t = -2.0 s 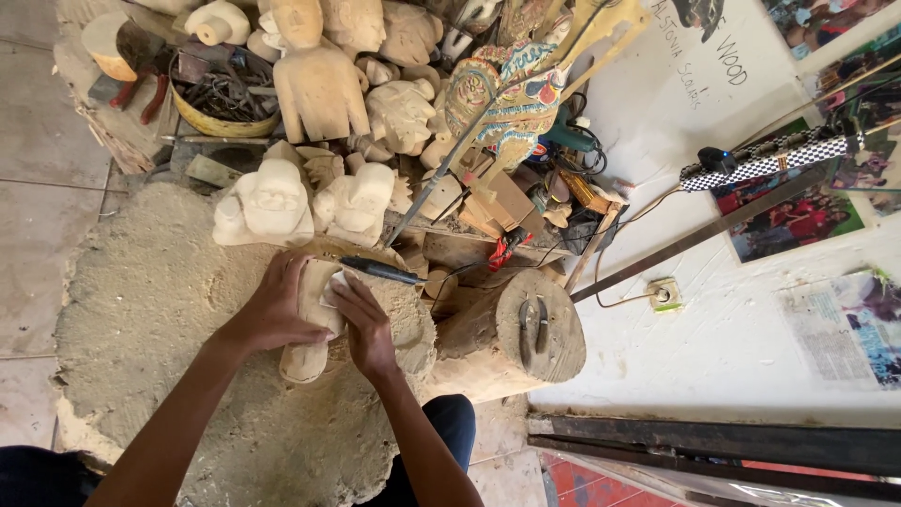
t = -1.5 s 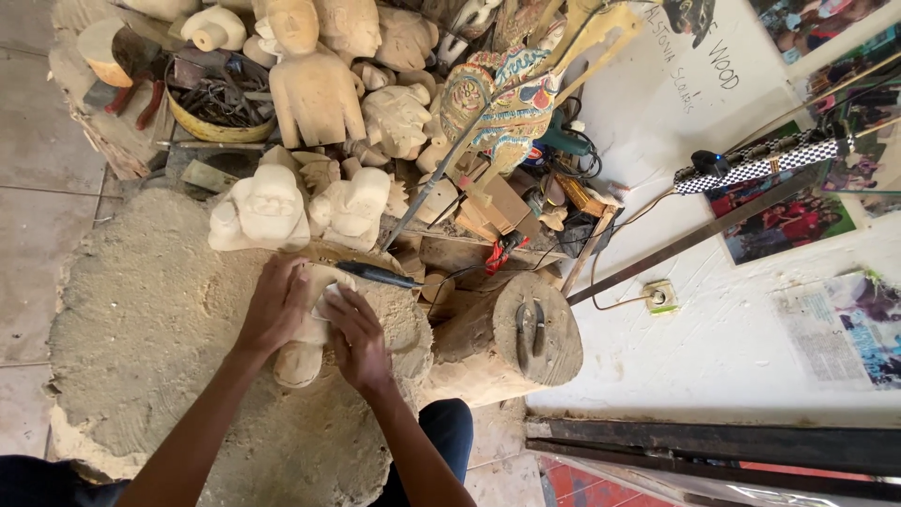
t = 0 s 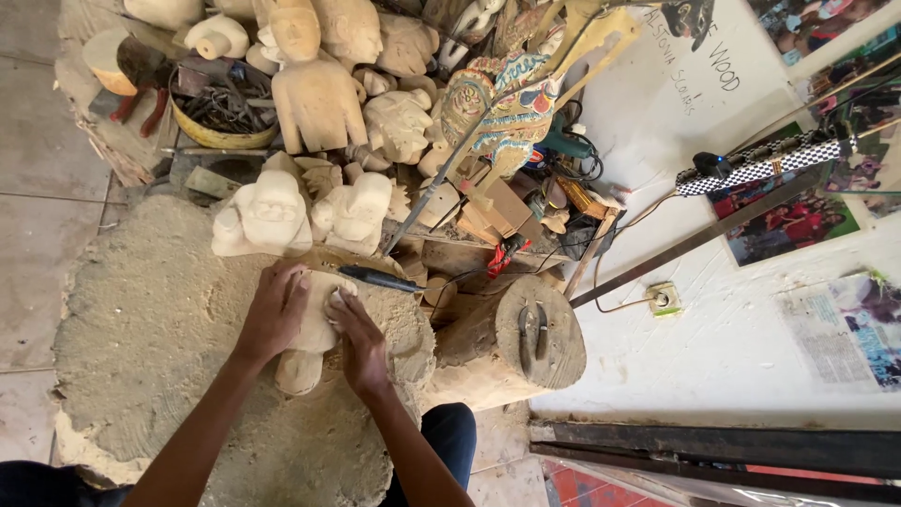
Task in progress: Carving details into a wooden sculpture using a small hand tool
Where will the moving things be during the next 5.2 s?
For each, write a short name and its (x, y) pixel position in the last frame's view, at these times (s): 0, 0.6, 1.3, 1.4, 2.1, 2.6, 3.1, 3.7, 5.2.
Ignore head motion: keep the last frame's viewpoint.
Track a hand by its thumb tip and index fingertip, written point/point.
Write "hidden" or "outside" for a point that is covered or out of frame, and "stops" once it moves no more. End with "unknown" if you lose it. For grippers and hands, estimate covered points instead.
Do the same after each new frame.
small white sandpaper piece: (338, 296) (344, 290) (329, 294) (335, 287) (325, 292) (352, 293) (366, 290) (346, 286) (343, 283)
left hand: (307, 280)/(307, 265) (306, 283)/(306, 268) (305, 279)/(306, 265) (306, 279)/(305, 265) (305, 281)/(306, 266) (305, 323)/(296, 255) (281, 337)/(277, 275) (318, 339)/(325, 272) (303, 262)/(320, 274)
right hand: (335, 321)/(327, 314) (337, 310)/(330, 304) (323, 325)/(316, 315) (329, 312)/(323, 302) (320, 321)/(311, 313) (359, 304)/(350, 294) (377, 299)/(365, 289) (343, 303)/(339, 288) (335, 304)/(328, 296)

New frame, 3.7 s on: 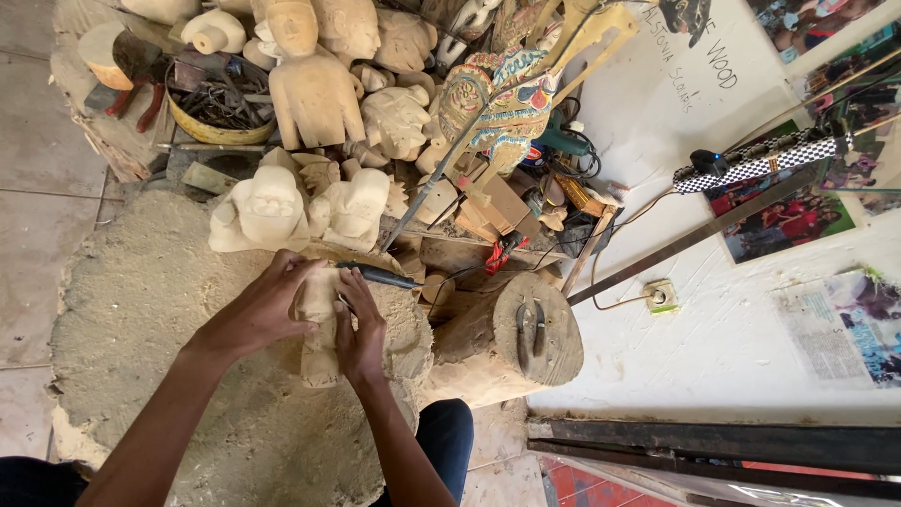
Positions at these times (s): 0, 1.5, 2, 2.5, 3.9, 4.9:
pale wooden figurine: (320, 323) (320, 324) (323, 325) (320, 325) (308, 328) (303, 330)
small white sandpaper piece: (343, 282) (341, 279) (348, 279) (339, 285) (331, 301) (319, 299)
left hand: (316, 335)/(322, 268) (300, 258)/(318, 270) (314, 259)/(321, 278) (310, 258)/(319, 274) (312, 274)/(300, 274) (308, 263)/(308, 277)
right hand: (340, 299)/(337, 284) (333, 300)/(325, 293) (338, 298)/(333, 291) (336, 310)/(327, 304) (322, 315)/(317, 305) (313, 329)/(303, 317)

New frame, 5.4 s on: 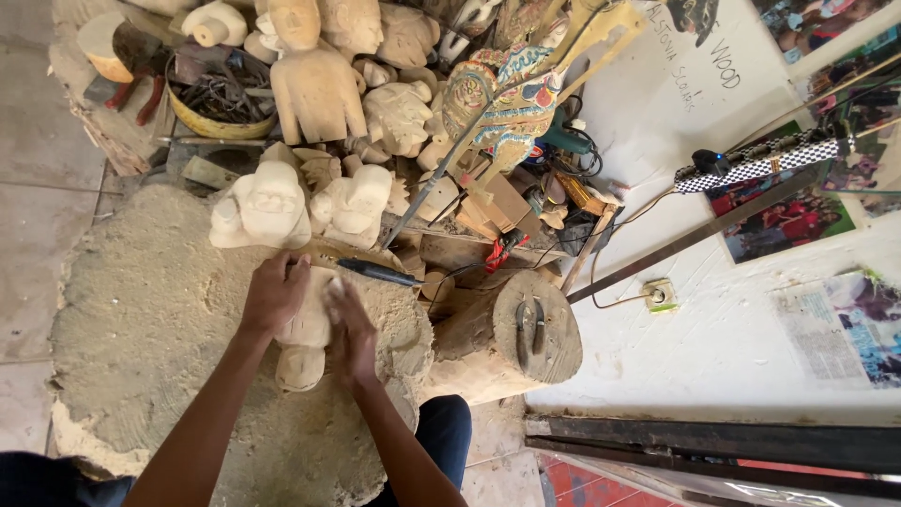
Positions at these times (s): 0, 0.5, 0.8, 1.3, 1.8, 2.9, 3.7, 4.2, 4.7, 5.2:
small white sandpaper piece: (335, 286) (340, 284) (339, 287) (343, 286) (336, 286) (321, 299) (330, 289) (319, 287) (339, 271) (318, 285)
left hand: (308, 259)/(309, 270) (313, 264)/(308, 269) (317, 264)/(309, 269) (311, 263)/(304, 265) (306, 265)/(302, 269) (332, 351)/(298, 262) (327, 352)/(307, 274) stops
right hand: (332, 309)/(321, 295) (344, 304)/(334, 290) (336, 304)/(325, 289) (345, 307)/(334, 294) (334, 308)/(324, 294) (307, 326)/(301, 311) (316, 310)/(311, 301) (305, 311)/(302, 302) (328, 287)/(326, 282) (304, 299)/(302, 301)

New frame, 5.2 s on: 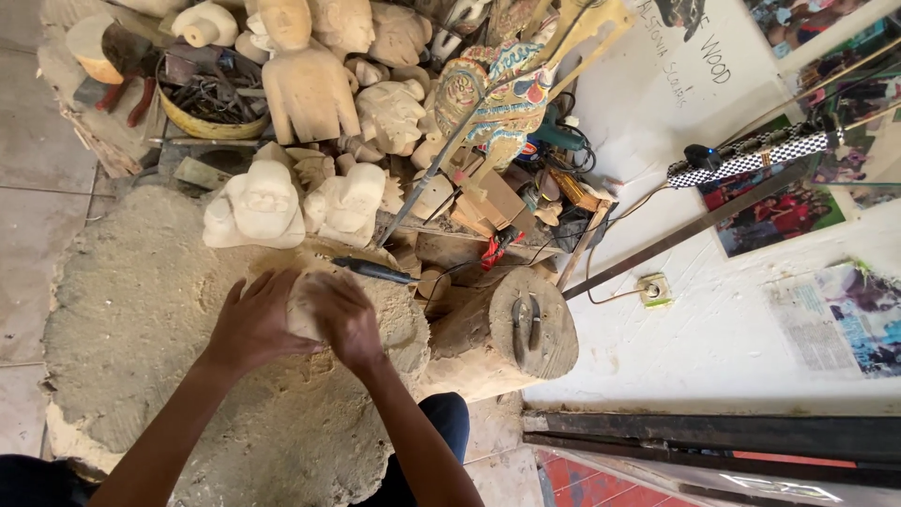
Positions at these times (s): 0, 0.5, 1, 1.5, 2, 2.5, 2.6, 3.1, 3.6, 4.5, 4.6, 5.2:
small white sandpaper piece: (317, 284) (337, 274) (334, 283) (321, 292) (329, 282) (337, 270) (321, 282) (344, 282) (340, 283) (340, 279) (342, 283) (325, 302)
left hand: (324, 349)/(299, 275) (326, 348)/(298, 270) (323, 347)/(297, 272) (325, 345)/(297, 272) (330, 349)/(298, 276) (322, 345)/(297, 270) (324, 347)/(296, 275) (323, 344)/(298, 271) (323, 345)/(297, 271) (323, 345)/(298, 272) (325, 341)/(299, 271) (294, 289)/(296, 274)
right hand: (303, 299)/(301, 300) (324, 285)/(323, 284) (326, 300)/(322, 299) (312, 320)/(304, 310) (316, 302)/(309, 298) (328, 282)/(325, 279) (308, 299)/(305, 301) (334, 302)/(329, 294) (332, 301)/(327, 297) (335, 297)/(326, 296) (339, 299)/(331, 297) (313, 329)/(304, 316)

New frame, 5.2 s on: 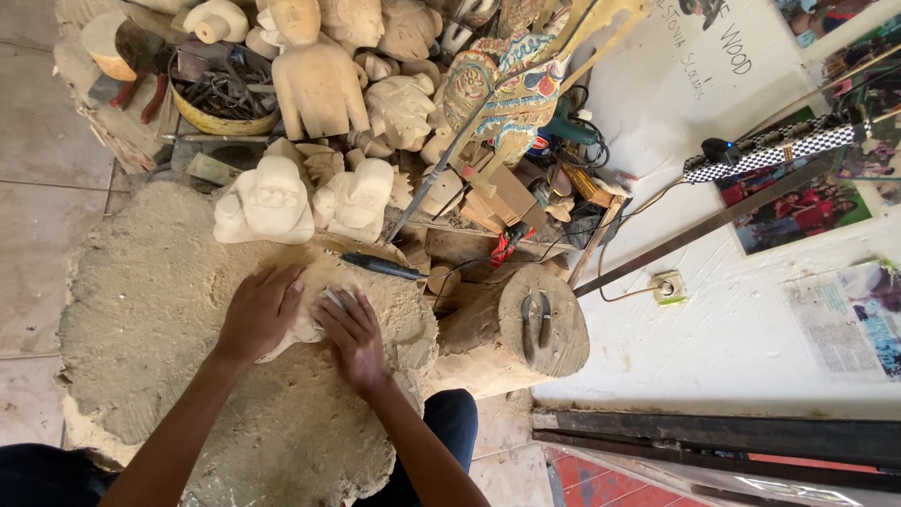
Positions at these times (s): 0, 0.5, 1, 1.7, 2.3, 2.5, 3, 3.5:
small white sandpaper piece: (331, 299) (349, 281) (331, 288) (323, 293) (333, 288) (333, 289) (327, 287) (344, 281)
left hand: (300, 285)/(302, 270) (298, 284)/(299, 269) (328, 344)/(311, 275) (327, 345)/(308, 270) (329, 348)/(291, 264) (326, 349)/(308, 249) (336, 351)/(316, 253) (330, 343)/(304, 253)
right hand: (318, 326)/(310, 312) (340, 299)/(334, 286) (325, 307)/(315, 300) (311, 331)/(304, 312) (329, 314)/(320, 302) (328, 314)/(317, 302) (323, 308)/(313, 301) (340, 304)/(336, 285)

